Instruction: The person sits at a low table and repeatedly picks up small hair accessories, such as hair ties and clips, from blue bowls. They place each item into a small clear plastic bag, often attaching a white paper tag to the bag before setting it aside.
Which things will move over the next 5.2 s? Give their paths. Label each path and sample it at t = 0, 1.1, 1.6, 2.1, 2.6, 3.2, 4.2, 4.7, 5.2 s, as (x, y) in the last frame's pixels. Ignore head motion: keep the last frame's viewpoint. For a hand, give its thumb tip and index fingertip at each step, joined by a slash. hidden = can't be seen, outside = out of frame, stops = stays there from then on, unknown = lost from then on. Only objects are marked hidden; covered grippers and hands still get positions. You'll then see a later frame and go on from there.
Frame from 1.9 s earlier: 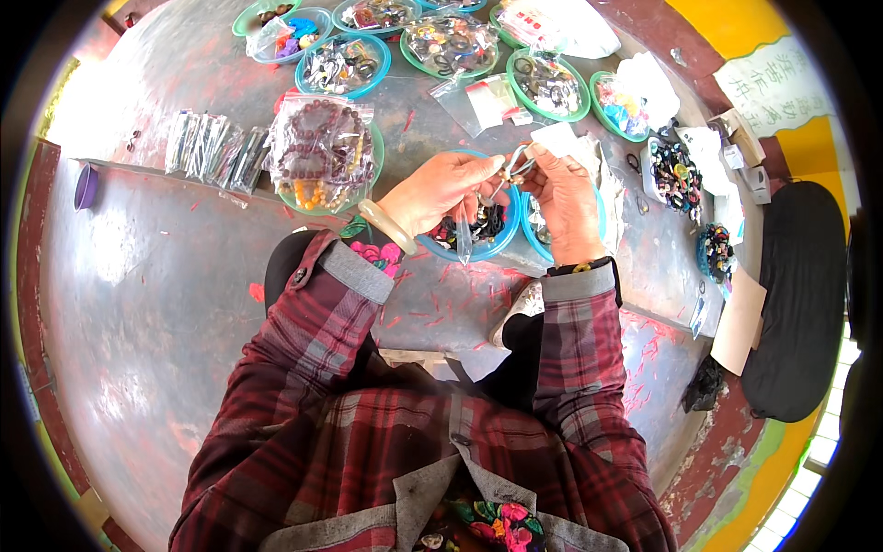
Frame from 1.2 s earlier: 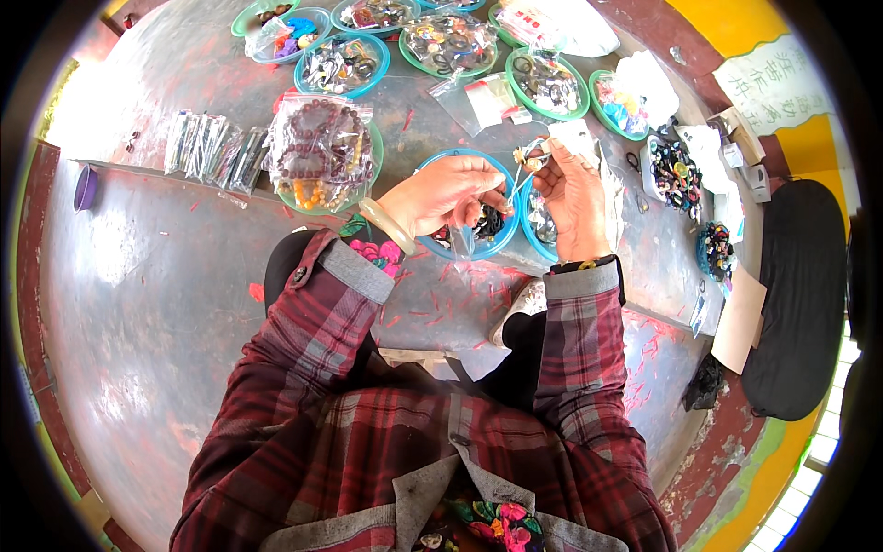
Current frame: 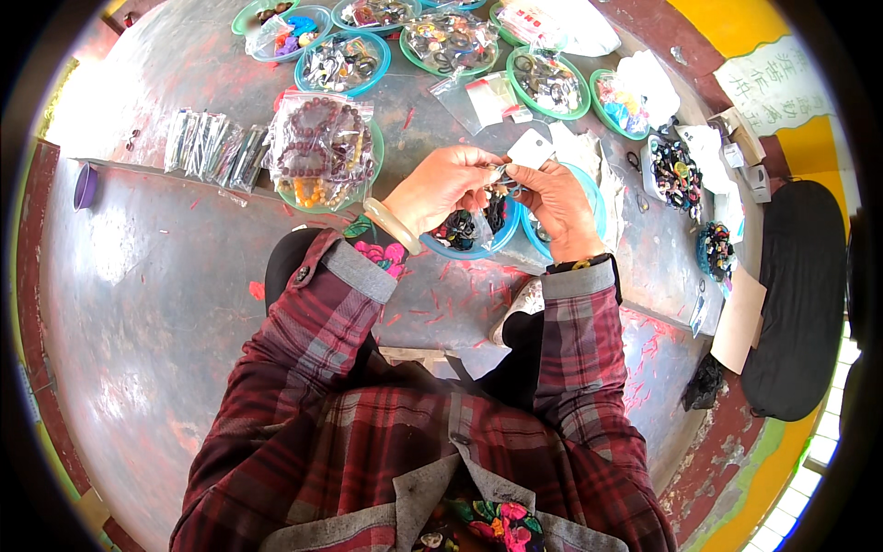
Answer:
beaded hair ties on a white card: (516, 168) (566, 166) (555, 185) (518, 176) (523, 166) (519, 182) (510, 162) (502, 147) (506, 157)
small clear plastic zip bag: (480, 221) (478, 180) (475, 179) (481, 202) (480, 212) (480, 213) (482, 212) (486, 187) (491, 195)
left hand: (496, 170)/(506, 167) (480, 153)/(487, 156) (476, 160)/(489, 164) (493, 183)/(490, 175) (501, 192)/(502, 184) (500, 170)/(508, 173) (495, 162)/(510, 170) (481, 143)/(502, 147) (491, 150)/(508, 154)
right hand: (514, 164)/(509, 159) (577, 162)/(577, 151) (563, 191)/(560, 180) (519, 175)/(516, 165) (523, 163)/(525, 150) (519, 174)/(517, 161) (508, 177)/(507, 149) (538, 167)/(546, 128) (529, 168)/(537, 137)

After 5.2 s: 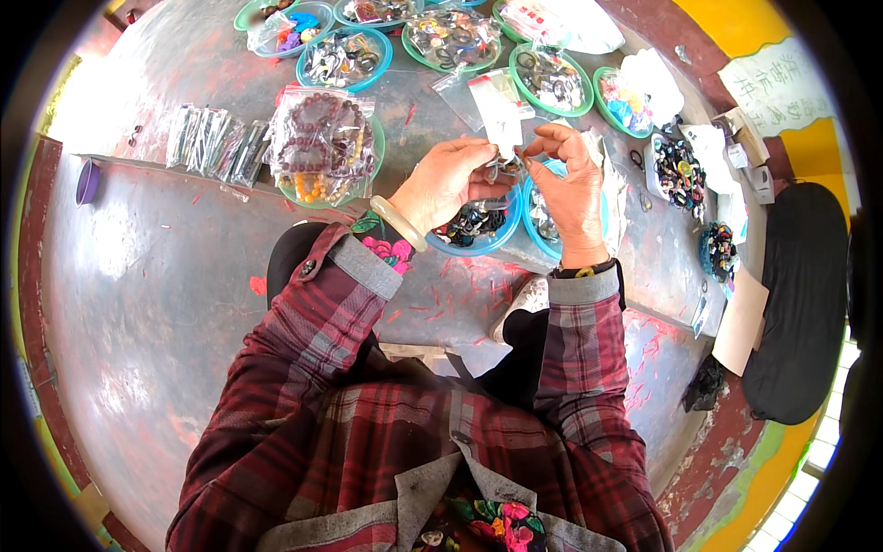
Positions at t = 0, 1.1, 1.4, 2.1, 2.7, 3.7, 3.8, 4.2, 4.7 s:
beaded hair ties on a white card: (505, 152) (504, 140) (507, 150) (512, 164) (506, 189) (513, 182) (512, 177) (516, 148) (517, 168)
small clear plastic zip bag: (490, 190) (487, 195) (491, 184) (493, 188) (494, 201) (493, 202) (494, 200) (496, 167) (495, 187)
left hand: (490, 145)/(507, 150) (488, 145)/(505, 148) (488, 140)/(510, 141) (498, 151)/(513, 155) (499, 180)/(510, 179) (502, 168)/(518, 171) (500, 164)/(518, 167) (486, 134)/(510, 133) (504, 152)/(521, 151)
right hand: (528, 163)/(536, 132) (498, 176)/(497, 163) (516, 155)/(515, 146) (524, 161)/(528, 129) (511, 187)/(515, 181) (509, 181)/(525, 135) (508, 175)/(535, 123) (540, 152)/(534, 146) (521, 168)/(522, 160)

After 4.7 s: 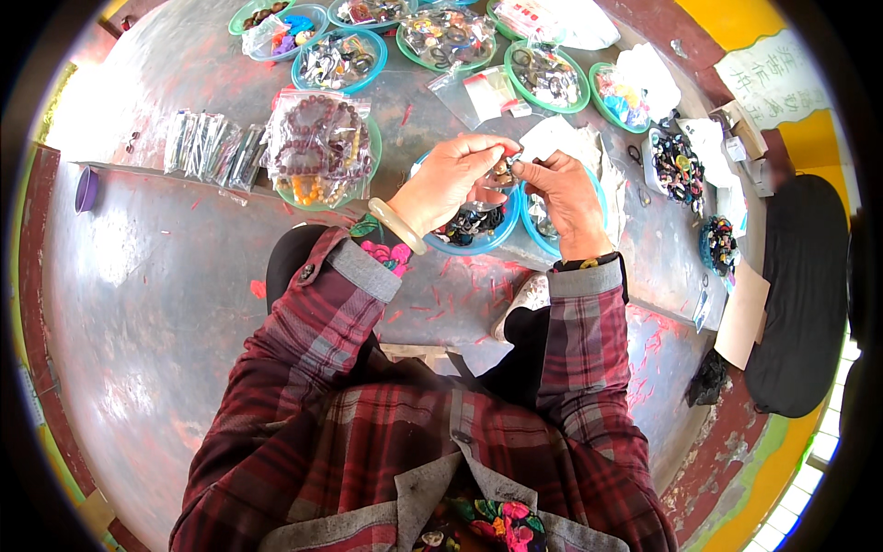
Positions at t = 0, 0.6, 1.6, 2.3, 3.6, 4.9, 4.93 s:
beaded hair ties on a white card: (513, 166) (510, 172) (502, 172) (499, 171) (484, 177) (491, 173) (494, 171)
small clear plastic zip bag: (491, 185) (493, 186) (496, 186) (491, 185) (486, 179) (496, 164) (498, 163)
left hand: (499, 150)/(516, 149) (495, 154)/(507, 154) (489, 149)/(506, 150) (483, 143)/(500, 148) (478, 139)/(495, 147) stops

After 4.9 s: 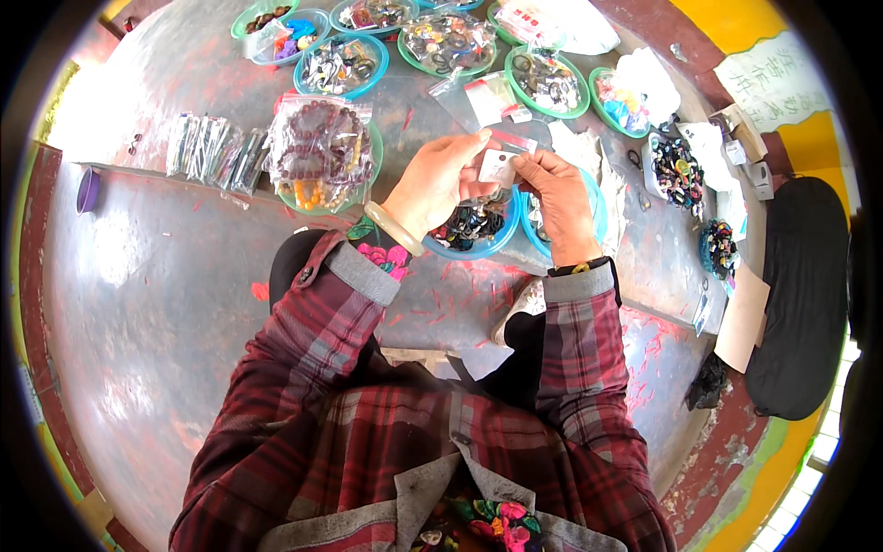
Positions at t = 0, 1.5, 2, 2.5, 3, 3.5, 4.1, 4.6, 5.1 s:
beaded hair ties on a white card: (494, 177) (503, 179) (497, 189) (484, 183) (492, 195) (489, 194) hidden hidden hidden
small clear plastic zip bag: (498, 168) (501, 183) (494, 187) (486, 177) (490, 197) (488, 200) (488, 206) stops
left hand: (482, 139)/(495, 147) (494, 152)/(506, 150) (487, 153)/(500, 155) (482, 151)/(496, 151) (497, 168)/(514, 163) (486, 175)/(506, 172) (487, 182)/(495, 182) stops
right hand: (519, 160)/(515, 164) (527, 162)/(526, 166) (529, 157)/(524, 164) (544, 151)/(545, 145) (513, 168)/(514, 159) (510, 169)/(509, 161) (508, 177)/(505, 173) stops

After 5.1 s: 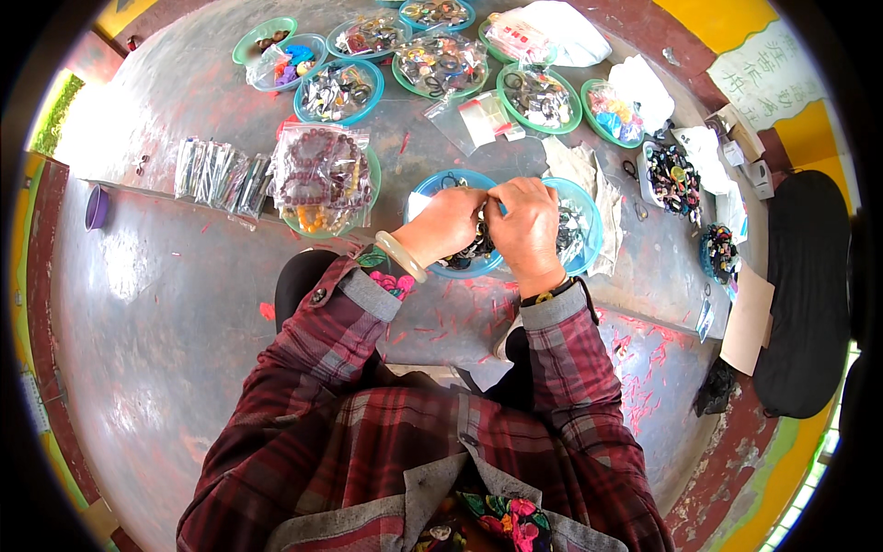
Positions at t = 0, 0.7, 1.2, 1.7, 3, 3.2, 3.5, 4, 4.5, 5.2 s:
beaded hair ties on a white card: hidden hidden (481, 213) (480, 217) (459, 211) (462, 212) (457, 212) (465, 212) (466, 214) (485, 220)
small clear plastic zip bag: (479, 229) (481, 228) (480, 219) (480, 219) (452, 216) (453, 218) (449, 220) (456, 220) (457, 222) (480, 226)
left hand: (479, 207)/(487, 206) (483, 204)/(489, 200) (489, 200)/(494, 198) (486, 192)/(500, 194) (463, 181)/(476, 183) (465, 182)/(476, 186) (462, 182)/(474, 184) (466, 185)/(478, 187) (468, 186)/(480, 189) (474, 184)/(490, 187)
right hand: (497, 199)/(496, 197) (494, 200)/(496, 196) (507, 195)/(508, 193) (532, 192)/(528, 191) (622, 368)/(622, 365) (618, 381)/(619, 378) (618, 388)/(617, 381) (619, 410)/(616, 403) (640, 401)/(632, 390) (629, 300)/(622, 285)

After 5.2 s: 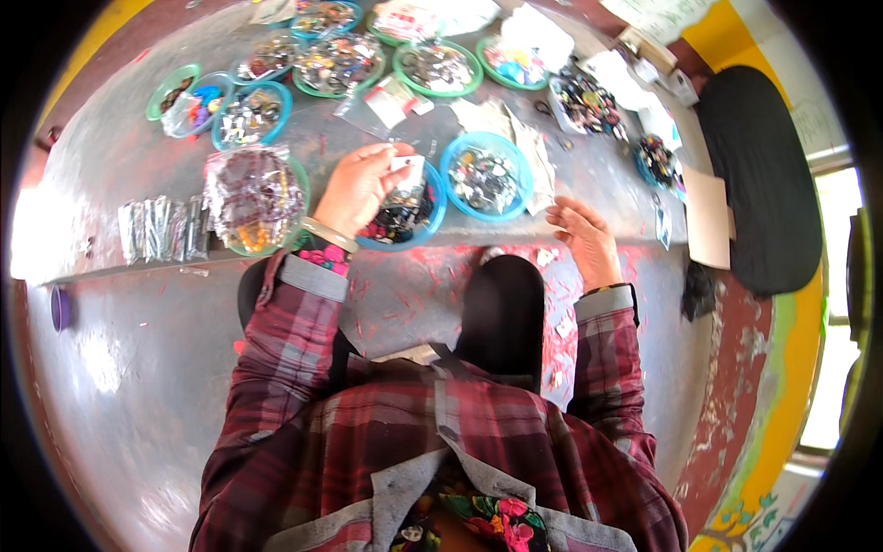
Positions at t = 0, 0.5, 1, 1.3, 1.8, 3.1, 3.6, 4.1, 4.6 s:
beaded hair ties on a white card: (406, 179) (396, 164) (409, 172) (407, 172) (408, 182) (402, 171) (407, 174) stops
right hand: (569, 212)/(558, 202) (418, 147)/(415, 141) (428, 153)/(425, 145) (429, 158)/(423, 148) (429, 162)/(420, 156) (413, 152)/(413, 151) (423, 146)/(421, 146) (420, 148)/(420, 152) (428, 142)/(426, 153)

